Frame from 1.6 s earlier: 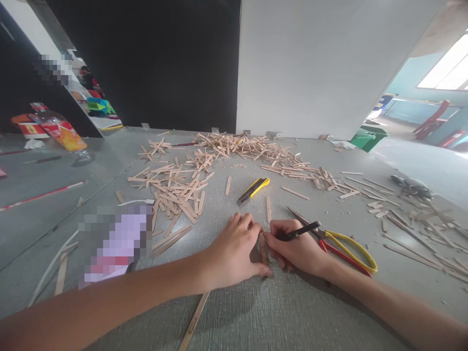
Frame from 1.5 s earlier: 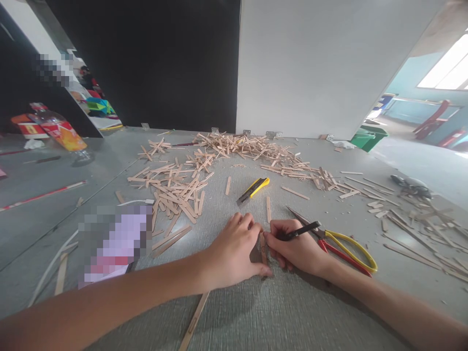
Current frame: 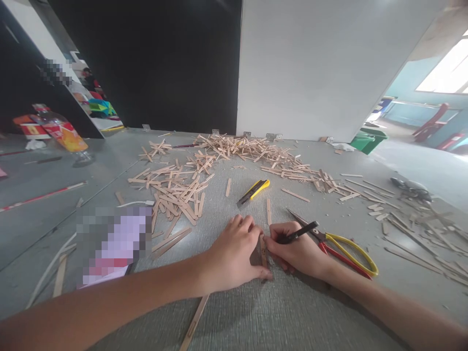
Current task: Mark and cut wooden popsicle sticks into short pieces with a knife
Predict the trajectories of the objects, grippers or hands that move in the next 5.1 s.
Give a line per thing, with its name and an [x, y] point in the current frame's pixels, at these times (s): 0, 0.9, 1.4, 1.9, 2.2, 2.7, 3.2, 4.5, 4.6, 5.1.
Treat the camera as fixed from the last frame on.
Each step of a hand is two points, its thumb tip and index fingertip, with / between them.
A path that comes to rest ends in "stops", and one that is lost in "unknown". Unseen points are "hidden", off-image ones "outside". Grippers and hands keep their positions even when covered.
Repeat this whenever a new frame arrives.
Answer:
black pen: [298, 232] [299, 233] [298, 233] [298, 233] [298, 232] [297, 231] [299, 231] [317, 201] stops
wooden popsicle stick: [264, 253] [264, 254] [264, 254] [263, 254] [263, 254] [263, 253] [263, 253] [254, 226] [253, 226] [258, 244]
left hand: [274, 282]/[262, 242] [274, 282]/[262, 244] [274, 282]/[262, 242] [272, 280]/[260, 244] [271, 280]/[259, 244] [272, 282]/[259, 244] [272, 281]/[259, 246] [247, 231]/[244, 232] [246, 232]/[247, 233] [245, 236]/[268, 237]
right hand: [264, 242]/[278, 252] [262, 241]/[278, 251] [263, 242]/[280, 254] [263, 241]/[279, 251] [264, 240]/[278, 249] [263, 241]/[278, 251] [264, 239]/[279, 250] [305, 198]/[305, 203] [304, 199]/[305, 204] [301, 200]/[301, 206]

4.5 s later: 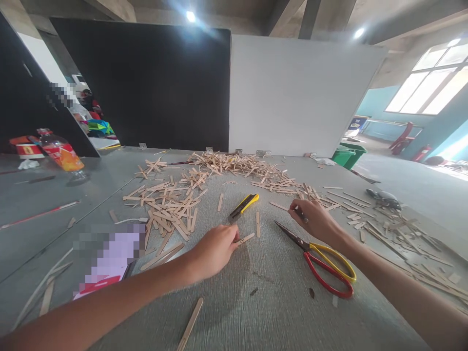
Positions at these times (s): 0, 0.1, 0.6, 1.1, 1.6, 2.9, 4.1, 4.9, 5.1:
black pen: [301, 214] [300, 213] [297, 216] [293, 235] [284, 250] stops
wooden popsicle stick: [244, 240] [244, 240] [248, 257] [255, 262] [252, 269] stops
left hand: [238, 244]/[235, 246] [237, 246]/[238, 246] [236, 249]/[257, 250] [238, 284]/[247, 267] [247, 301]/[248, 273] [247, 312]/[256, 279] [250, 314]/[257, 279] stops
right hand: [290, 211]/[291, 216] [289, 212]/[291, 217] [285, 213]/[286, 218] [262, 241]/[269, 245] [251, 259]/[265, 269] [250, 255]/[266, 267] stops

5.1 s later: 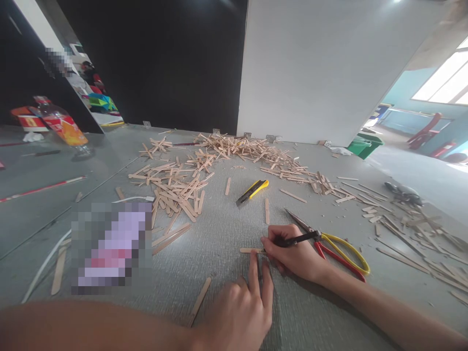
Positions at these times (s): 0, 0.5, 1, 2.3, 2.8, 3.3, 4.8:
black pen: [297, 240] [296, 241] [296, 240] [296, 239] [296, 239] [306, 231] [296, 240]
right hand: [259, 240]/[275, 253] [258, 241]/[274, 254] [258, 243]/[276, 255] [260, 241]/[276, 252] [260, 242]/[278, 253] [263, 229]/[276, 244] [258, 243]/[276, 253]

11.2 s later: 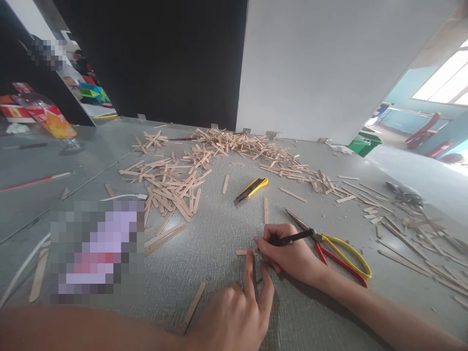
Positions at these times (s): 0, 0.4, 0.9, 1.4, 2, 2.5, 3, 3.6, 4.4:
black pen: [292, 238] [292, 238] [292, 238] [292, 238] [294, 238] [296, 236] [296, 235] [302, 221] [274, 195]
left hand: [256, 299]/[264, 265] [254, 298]/[263, 265] [253, 297]/[263, 265] [253, 297]/[263, 265] [253, 297]/[262, 266] [254, 297]/[262, 265] [255, 297]/[262, 266] [261, 296]/[262, 268] [257, 287]/[265, 262]
right hand: [252, 239]/[269, 254] [254, 241]/[270, 254] [255, 241]/[271, 254] [256, 241]/[271, 253] [258, 242]/[273, 253] [259, 242]/[273, 253] [259, 243]/[274, 254] [269, 215]/[272, 220] [267, 185]/[254, 181]

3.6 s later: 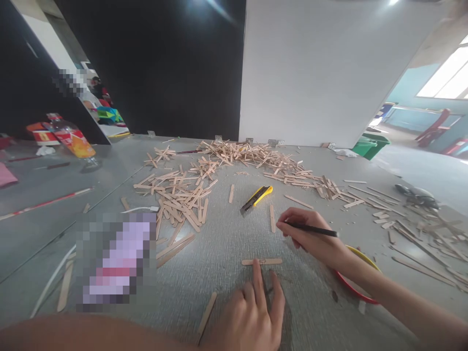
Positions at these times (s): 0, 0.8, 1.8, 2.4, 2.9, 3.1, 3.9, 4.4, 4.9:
black pen: [309, 228] [280, 203] stops
yellow utility knife: [257, 199] [255, 199] [302, 229] [317, 240] [317, 249] [316, 250] [315, 251] [314, 253] [317, 259]
left hand: [272, 306]/[272, 277] [268, 296]/[274, 270] [273, 305]/[273, 277] [271, 298]/[275, 274] [276, 300]/[278, 272] [277, 301]/[278, 271] [275, 301]/[277, 271] stops
right hand: [276, 223]/[279, 228] [273, 192]/[260, 189] [282, 226]/[286, 227] [271, 246]/[274, 256] [270, 250]/[272, 258] [269, 251]/[271, 257] [269, 253]/[271, 261] [268, 253]/[270, 260] [268, 255]/[269, 264]

